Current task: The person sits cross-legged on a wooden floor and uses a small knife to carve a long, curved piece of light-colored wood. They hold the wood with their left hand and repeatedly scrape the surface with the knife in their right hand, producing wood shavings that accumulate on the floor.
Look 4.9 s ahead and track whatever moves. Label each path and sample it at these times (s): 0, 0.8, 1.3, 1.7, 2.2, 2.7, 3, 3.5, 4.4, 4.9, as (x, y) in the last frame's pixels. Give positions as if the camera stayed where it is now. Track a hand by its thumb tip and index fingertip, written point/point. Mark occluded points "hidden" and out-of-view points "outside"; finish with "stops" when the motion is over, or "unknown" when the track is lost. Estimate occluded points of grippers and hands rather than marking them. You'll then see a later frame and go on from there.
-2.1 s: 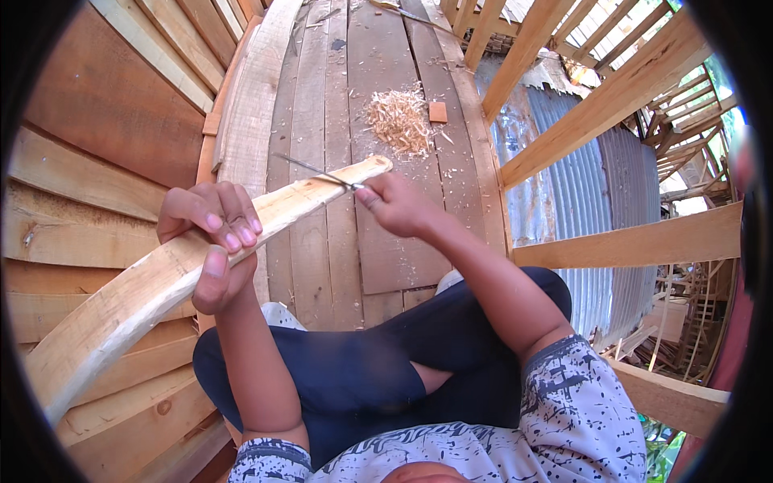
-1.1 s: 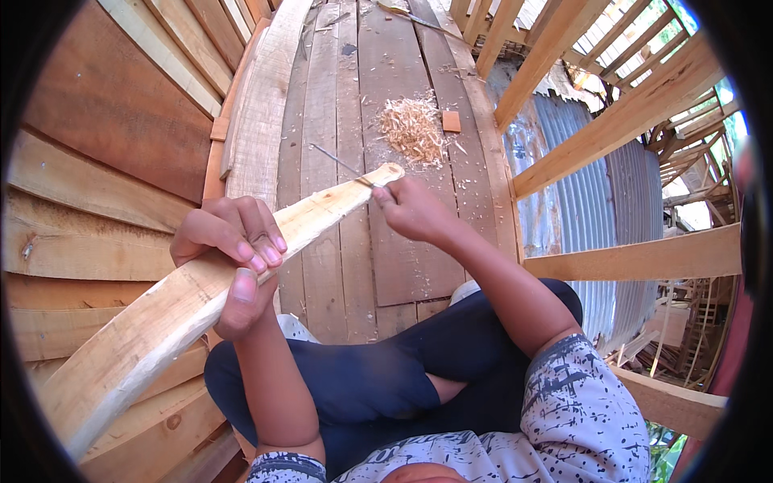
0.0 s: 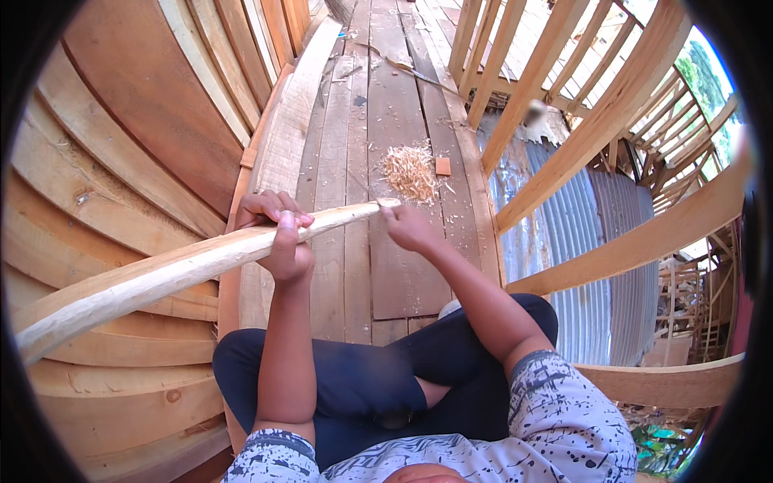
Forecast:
long light-colored wooden stave: (248, 245) (261, 141) (322, 64) (333, 46) (332, 39) (349, 37) (349, 38) (354, 33) (273, 138) (268, 363)
small carving knife: (372, 198) (360, 186) (385, 186) (386, 177) (394, 173) (407, 193) (404, 186) (404, 191) (386, 197) (407, 185)
left hand: (284, 214)/(275, 215) (305, 125)/(289, 125) (363, 61)/(352, 70) (371, 55)/(359, 61) (370, 51)/(361, 58) (385, 47)/(367, 49) (384, 46)/(370, 55) (387, 43)/(373, 52) (310, 119)/(306, 128) (315, 294)/(301, 316)
right hand: (385, 206)/(396, 225) (373, 194)/(368, 206) (391, 199)/(385, 203) (390, 178)/(386, 193) (399, 174)/(392, 193) (407, 192)/(404, 208) (405, 187)/(397, 201) (404, 190)/(399, 203) (394, 207)/(392, 219) (405, 195)/(403, 214)

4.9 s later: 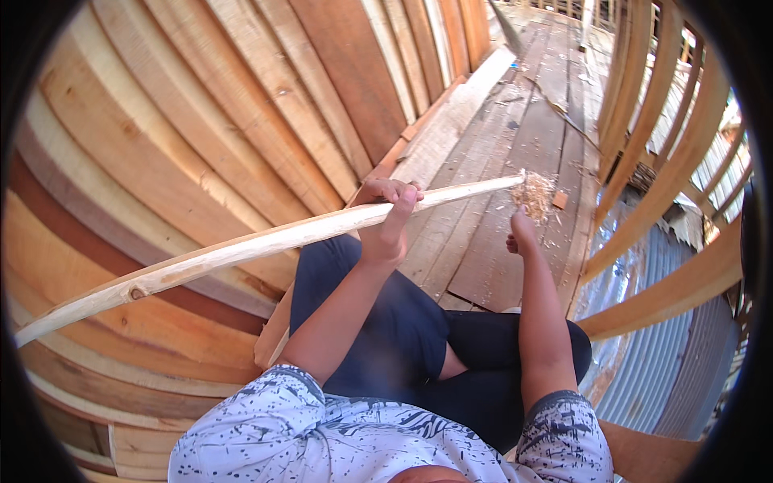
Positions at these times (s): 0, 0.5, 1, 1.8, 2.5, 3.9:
long light-colored wooden stave: (356, 219) (241, 303) (155, 326) (240, 295) (364, 149) (383, 116)
small carving knife: (522, 199) (545, 171) (559, 187) (517, 190) (460, 193) (478, 210)
left hand: (409, 192)/(394, 200) (264, 273)/(252, 281) (137, 352)/(142, 357) (221, 312)/(215, 321) (400, 147)/(382, 145) (402, 115)/(388, 109)
right hand: (517, 206)/(511, 224) (545, 163)/(525, 175) (559, 180)/(541, 190) (515, 182)/(507, 200) (463, 203)/(464, 219) (478, 208)/(476, 231)

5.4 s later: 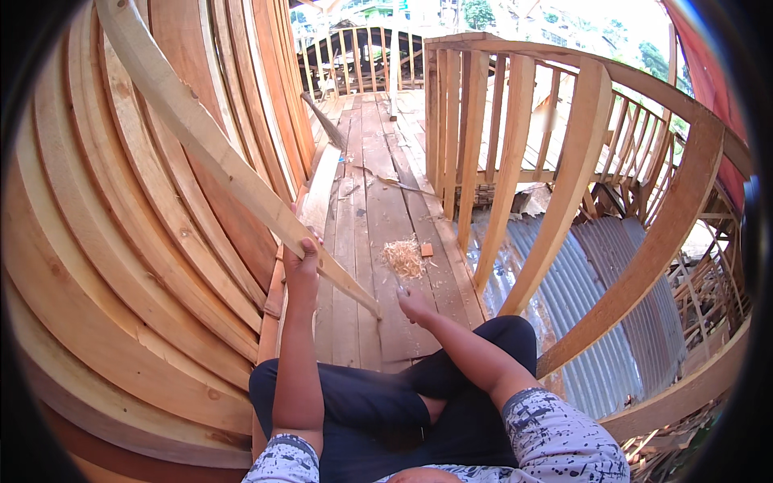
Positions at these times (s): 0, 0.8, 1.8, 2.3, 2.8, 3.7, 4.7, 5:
long light-colored wooden stave: (275, 211) (275, 232) (284, 226) (275, 236) (288, 247) (310, 250) (299, 254) (301, 252)
small carving knife: (400, 285) (378, 282) (364, 294) (368, 306) (373, 277) (388, 286) (355, 285) (361, 287)
left hand: (308, 234)/(303, 216) (301, 227)/(290, 229) (312, 217)/(283, 218) (303, 232)/(298, 232) (305, 237)/(305, 251) (317, 251)/(312, 257) (306, 258)/(300, 264) (308, 254)/(302, 259)
right hand: (397, 289)/(401, 301) (385, 292)/(385, 306) (371, 304)/(376, 315) (368, 305)/(372, 316) (379, 280)/(380, 292) (392, 285)/(394, 296) (377, 284)/(379, 300) (388, 281)/(391, 295)

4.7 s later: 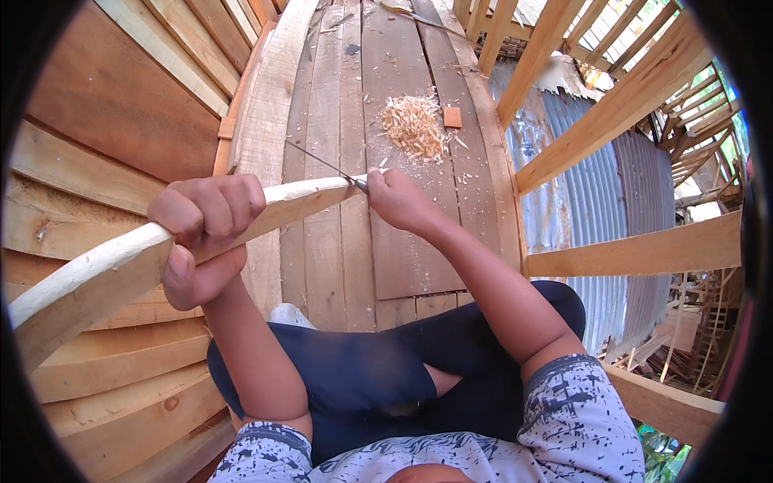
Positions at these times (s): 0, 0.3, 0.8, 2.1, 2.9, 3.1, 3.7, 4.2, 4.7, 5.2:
long light-colored wooden stave: (175, 235) (175, 235) (175, 231) (199, 239) (193, 244) (196, 252) (196, 245) (200, 252) (186, 235) (179, 231)
small carving knife: (341, 174) (350, 176) (353, 175) (381, 181) (359, 175) (366, 176) (399, 181) (403, 176) (361, 185) (397, 178)
left hand: (185, 259)/(191, 245) (186, 249)/(191, 235) (188, 249)/(187, 239) (190, 274)/(227, 246) (201, 280)/(230, 263) (205, 304)/(224, 280) (201, 287)/(218, 269) (207, 295)/(220, 276) (190, 268)/(212, 252) (197, 251)/(223, 232)
right hand: (377, 176)/(378, 196) (396, 170)/(398, 189) (381, 177)/(383, 194) (400, 173)/(408, 191) (387, 177)/(390, 200) (400, 172)/(408, 187) (414, 174)/(424, 192) (418, 169)/(435, 184) (367, 187)/(383, 207) (397, 180)/(408, 198)

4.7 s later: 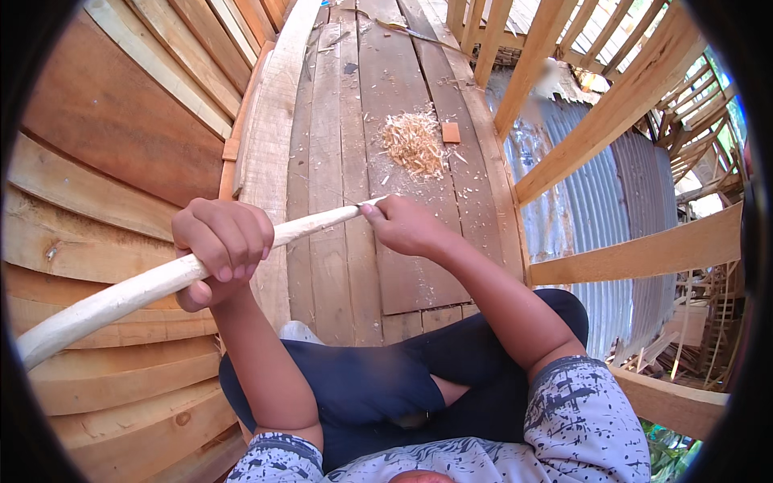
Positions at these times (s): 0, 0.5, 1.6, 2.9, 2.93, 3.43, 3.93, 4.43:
long light-colored wooden stave: (199, 266) (192, 263) (206, 298) (201, 271) (196, 275) (195, 277) (199, 278) (206, 277)
small carving knife: (360, 206) (395, 198) (378, 201) (366, 204) (353, 208) (372, 204) (385, 202) (395, 200)
left hand: (204, 296)/(223, 281) (210, 281)/(233, 262) (246, 306)/(255, 282) (207, 296)/(224, 271) stops
right hand: (365, 209)/(382, 227) (394, 200)/(407, 216) (384, 204)/(392, 215) (376, 207)/(383, 217) (376, 208)/(382, 217) (388, 210)/(392, 218) (400, 211)/(410, 217) (401, 206)/(414, 218)

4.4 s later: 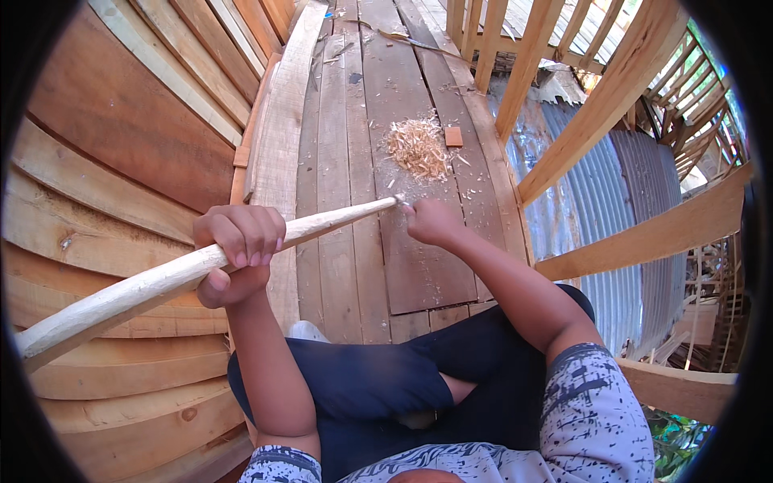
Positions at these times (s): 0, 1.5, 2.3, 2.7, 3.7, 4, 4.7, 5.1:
long light-colored wooden stave: (217, 258) (217, 265) (200, 268) (197, 264) (193, 260) (199, 255) (196, 255) (187, 259)
small carving knife: (400, 202) (391, 196) (367, 208) (349, 211) (382, 206) (386, 192) (379, 195) (476, 204)
left hand: (218, 275)/(237, 259) (233, 232)/(200, 211) (212, 239)/(199, 226) (213, 227)/(200, 223) (221, 218)/(207, 220) (220, 211)/(208, 218) (221, 216)/(205, 226) (200, 212)/(182, 225)
right hand: (406, 207)/(419, 219) (406, 207)/(419, 220) (380, 214)/(391, 228) (368, 212)/(383, 229) (391, 212)/(400, 221) (400, 206)/(412, 221) (400, 211)/(415, 220) (491, 208)/(492, 199)

